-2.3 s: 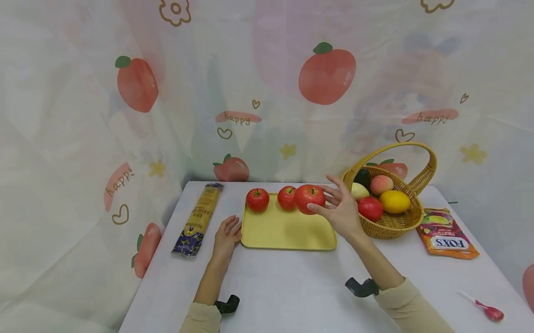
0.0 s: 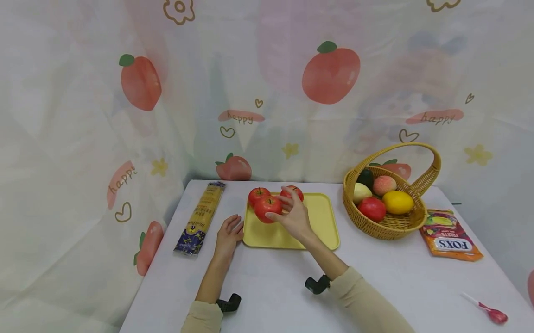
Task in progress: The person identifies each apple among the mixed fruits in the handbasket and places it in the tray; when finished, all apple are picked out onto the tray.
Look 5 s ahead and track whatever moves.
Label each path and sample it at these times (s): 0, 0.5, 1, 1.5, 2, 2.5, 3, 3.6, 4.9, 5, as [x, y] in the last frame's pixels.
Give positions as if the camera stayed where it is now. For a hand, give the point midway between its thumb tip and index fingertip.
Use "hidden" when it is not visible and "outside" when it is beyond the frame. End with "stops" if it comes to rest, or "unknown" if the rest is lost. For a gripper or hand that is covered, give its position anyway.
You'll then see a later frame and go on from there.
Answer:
red apple: [269, 209] [263, 214] [261, 219] stops
right hand: [283, 199] [277, 205] [276, 210] [276, 212] [282, 209] [298, 203] [320, 196] [348, 191] [387, 187] [390, 189]

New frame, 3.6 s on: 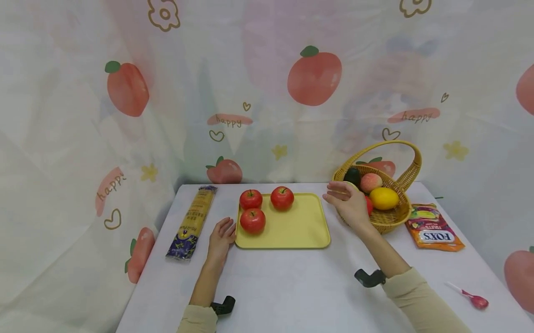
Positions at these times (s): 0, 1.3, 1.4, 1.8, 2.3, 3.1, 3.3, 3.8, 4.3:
red apple: [368, 205] [368, 205] [368, 205] [368, 205] [368, 205] [360, 205] [361, 204] [366, 195] [364, 194]
right hand: [335, 189] [373, 184] [376, 186] [377, 194] [371, 196] [369, 197] [371, 195] [379, 185] [381, 183]

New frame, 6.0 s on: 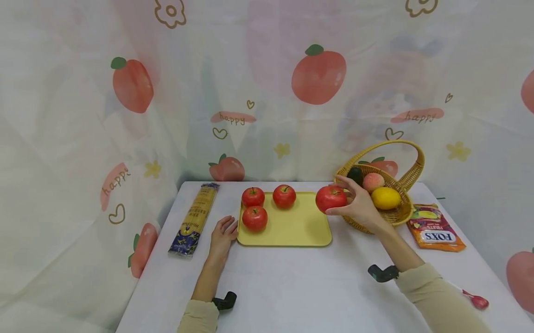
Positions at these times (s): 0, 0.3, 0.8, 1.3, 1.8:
red apple: [331, 199] [320, 202] [306, 204] [295, 209] [290, 214]
right hand: [339, 192] [327, 195] [312, 198] [302, 204] [297, 208]

